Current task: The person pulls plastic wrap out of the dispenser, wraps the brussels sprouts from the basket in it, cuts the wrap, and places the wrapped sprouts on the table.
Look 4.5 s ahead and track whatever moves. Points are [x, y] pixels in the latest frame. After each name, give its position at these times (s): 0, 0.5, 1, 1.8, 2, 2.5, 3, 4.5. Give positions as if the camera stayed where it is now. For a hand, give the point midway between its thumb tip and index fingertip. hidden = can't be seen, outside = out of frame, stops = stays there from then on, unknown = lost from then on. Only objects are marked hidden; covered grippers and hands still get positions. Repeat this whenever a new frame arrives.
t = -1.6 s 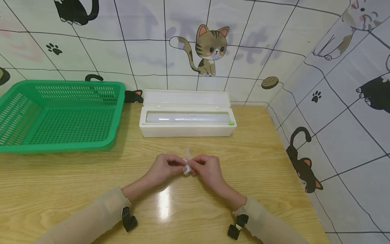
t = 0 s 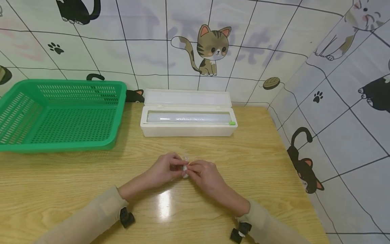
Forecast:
plastic-wrapped brussels sprout: [185, 170] [185, 172] [186, 171] [186, 173] [186, 173] [187, 165] [186, 160] [182, 154]
left hand: [189, 169] [190, 173] [190, 175] [189, 178] [191, 178] [193, 169] [190, 161] [183, 156]
right hand: [187, 171] [188, 174] [189, 176] [189, 176] [190, 176] [190, 168] [189, 162] [185, 156]

